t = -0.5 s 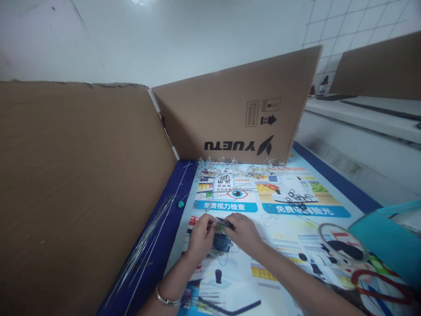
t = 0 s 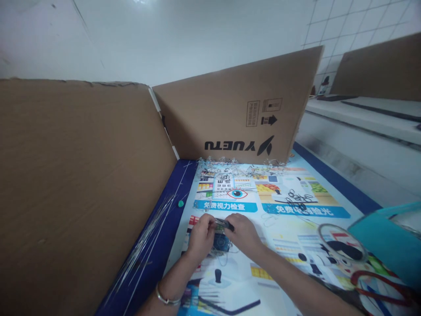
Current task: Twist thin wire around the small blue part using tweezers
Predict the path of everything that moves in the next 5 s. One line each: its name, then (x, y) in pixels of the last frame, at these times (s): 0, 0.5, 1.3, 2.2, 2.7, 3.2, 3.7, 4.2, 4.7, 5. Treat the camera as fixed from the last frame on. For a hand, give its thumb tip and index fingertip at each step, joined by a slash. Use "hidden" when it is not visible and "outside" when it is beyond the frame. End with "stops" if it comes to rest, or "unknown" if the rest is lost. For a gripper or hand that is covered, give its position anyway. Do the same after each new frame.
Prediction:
small black tweezer-like pliers: (226, 225) (225, 223) (225, 225) (225, 226) (226, 226) (228, 226) (227, 225) (228, 226) (248, 221) (262, 254)
right hand: (229, 227)/(227, 228) (228, 227)/(232, 224) (237, 225)/(236, 227) (236, 226)/(236, 228) (238, 227)/(237, 229) (239, 226)/(238, 229) (238, 225)/(237, 227) (238, 226)/(238, 228) (251, 227)/(256, 226) (263, 258)/(270, 259)

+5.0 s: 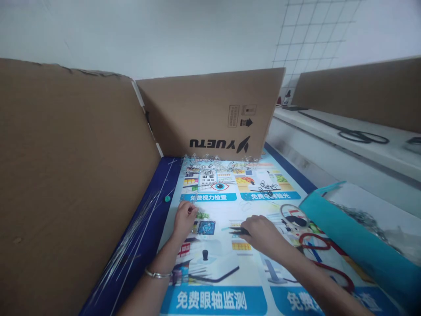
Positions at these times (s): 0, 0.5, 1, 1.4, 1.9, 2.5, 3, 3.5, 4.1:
small black tweezer-like pliers: (241, 231) (240, 231) (240, 226) (243, 222) (231, 223) (227, 212) (210, 206) (209, 209) (209, 211)
right hand: (241, 234)/(246, 234) (252, 231)/(247, 233) (248, 231)/(244, 229) (246, 227)/(247, 229) (236, 226)/(233, 226) (224, 215)/(225, 219) (204, 208)/(204, 210) (207, 210)/(203, 210) (209, 212)/(203, 210)

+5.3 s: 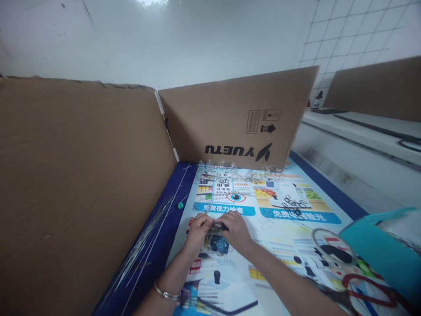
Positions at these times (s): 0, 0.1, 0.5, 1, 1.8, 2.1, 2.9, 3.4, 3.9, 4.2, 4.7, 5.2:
small black tweezer-like pliers: (222, 226) (222, 227) (218, 228) (221, 228) (225, 223) (224, 225) (229, 226) (234, 236) (250, 215) (242, 226) (239, 225) (231, 234)
thin bent silver wire piece: (213, 225) (214, 225) (213, 225) (215, 224) (218, 225) (217, 225) (218, 227) (218, 232) (218, 227) (219, 226) (219, 227) (220, 231)
left hand: (212, 219)/(213, 227) (213, 219)/(213, 227) (212, 219)/(213, 227) (213, 218)/(213, 227) (215, 225)/(214, 230) (217, 228)/(215, 226) (216, 227)/(219, 231) (215, 225)/(217, 231) (214, 223)/(217, 228) (216, 224)/(218, 228) (216, 223)/(218, 229) (220, 225)/(220, 234)
right hand: (224, 226)/(216, 224) (224, 226)/(217, 225) (220, 226)/(216, 229) (225, 225)/(218, 227) (227, 224)/(220, 225) (225, 225)/(218, 224) (229, 227)/(234, 227) (234, 240)/(242, 237) (241, 216)/(240, 223) (236, 227)/(233, 226) (234, 228)/(237, 230) (232, 241)/(240, 234)

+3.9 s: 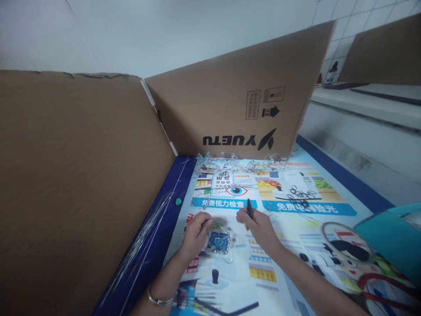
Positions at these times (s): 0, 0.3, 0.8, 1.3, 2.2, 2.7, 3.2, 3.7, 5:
small black tweezer-like pliers: (250, 211) (241, 223) (237, 222) (230, 231) (230, 235) (230, 236) (229, 236) (230, 238) (233, 237)
thin bent silver wire piece: (214, 225) (216, 224) (216, 225) (218, 229) (221, 233) stops
left hand: (211, 221)/(213, 226) (212, 222)/(214, 226) (212, 221)/(215, 227) (216, 223)/(216, 232) (221, 228)/(221, 235) (221, 229)/(222, 236) (220, 228)/(221, 236) (218, 228)/(220, 234) (216, 228)/(219, 234)
right hand: (239, 213)/(239, 220) (233, 225)/(231, 223) (231, 226)/(235, 227) (230, 239)/(239, 230) (226, 239)/(241, 235) (229, 242)/(241, 235) (229, 242)/(241, 242) (227, 240)/(242, 244) (237, 243)/(242, 238)

